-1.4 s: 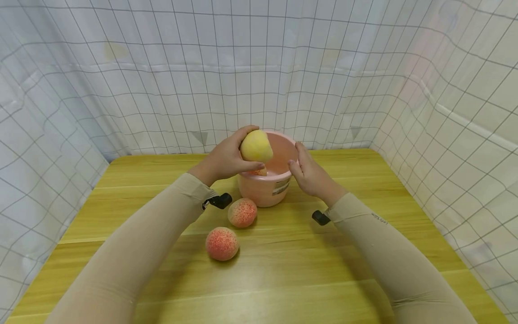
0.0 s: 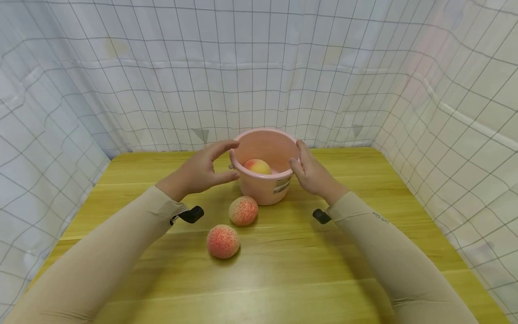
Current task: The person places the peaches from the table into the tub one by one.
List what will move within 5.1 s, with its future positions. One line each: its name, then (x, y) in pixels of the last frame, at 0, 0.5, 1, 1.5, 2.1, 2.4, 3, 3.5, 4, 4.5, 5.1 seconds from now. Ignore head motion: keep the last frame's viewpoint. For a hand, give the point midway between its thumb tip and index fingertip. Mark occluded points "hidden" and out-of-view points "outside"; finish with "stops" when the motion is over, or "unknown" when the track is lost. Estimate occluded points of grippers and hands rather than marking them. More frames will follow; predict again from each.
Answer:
left hand: (232, 160) (218, 187) (214, 220) (215, 235) (215, 240) (216, 241) (217, 240) (217, 242) (217, 243) (217, 243) (215, 239)

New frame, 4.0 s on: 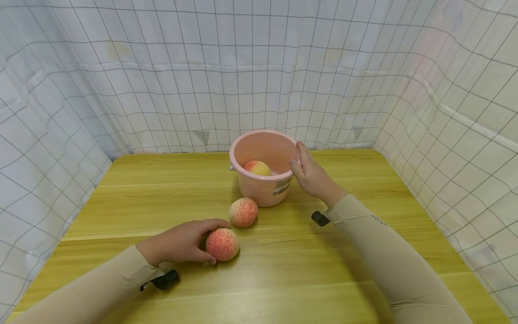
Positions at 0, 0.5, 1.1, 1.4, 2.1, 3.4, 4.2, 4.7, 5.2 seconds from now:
red speckled peach: (223, 244) (222, 245) (221, 241) (220, 237) (217, 220) (225, 176) (236, 148) (245, 138) (252, 135)
left hand: (217, 244) (217, 244) (215, 240) (214, 237) (212, 221) (220, 177) (230, 150) (238, 139) (247, 137)

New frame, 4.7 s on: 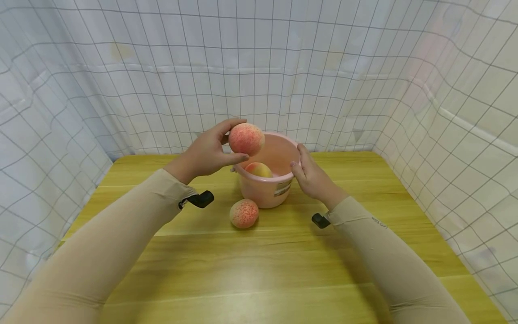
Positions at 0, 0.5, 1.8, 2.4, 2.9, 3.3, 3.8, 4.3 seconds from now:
red speckled peach: (247, 140) (254, 137) (263, 140) (264, 141) (271, 155) (278, 165) stops
left hand: (240, 140) (248, 138) (257, 140) (259, 142) (258, 140) (256, 139) (248, 145) (236, 163)

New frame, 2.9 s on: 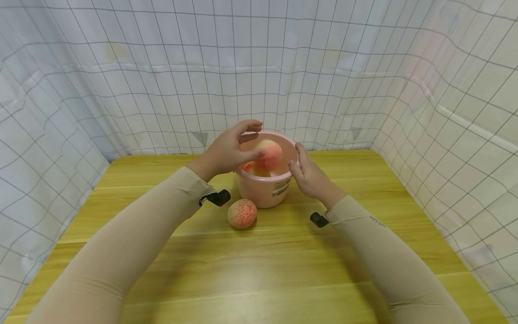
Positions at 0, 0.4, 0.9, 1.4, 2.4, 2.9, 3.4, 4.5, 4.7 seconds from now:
red speckled peach: (269, 155) (276, 165) stops
left hand: (255, 140) (253, 139) (245, 144) (233, 163) (229, 202) (232, 209) (235, 211) (240, 217) (240, 217)

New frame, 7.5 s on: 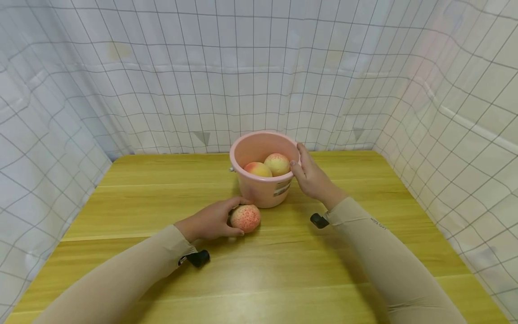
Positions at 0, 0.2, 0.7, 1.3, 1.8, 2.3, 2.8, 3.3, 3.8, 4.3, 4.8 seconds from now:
red and yellow speckled peach: (245, 218) (245, 218) (245, 217) (245, 215) (242, 209) (240, 202) (237, 195) (234, 185) (233, 172) (234, 160) (236, 151)
left hand: (241, 218) (241, 218) (241, 217) (239, 215) (237, 210) (233, 204) (232, 197) (228, 187) (228, 174) (228, 162) (231, 153)

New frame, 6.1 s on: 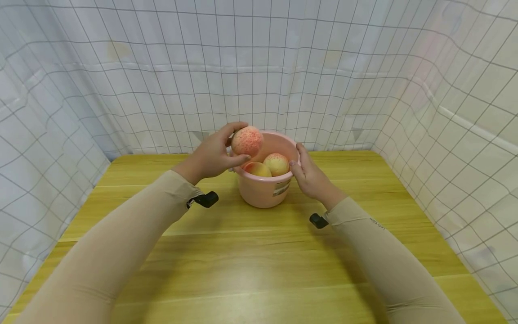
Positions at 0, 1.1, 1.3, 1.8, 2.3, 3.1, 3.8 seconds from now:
red and yellow speckled peach: (247, 142) (253, 143) (253, 143) (253, 143) (253, 143) (253, 143) (257, 149)

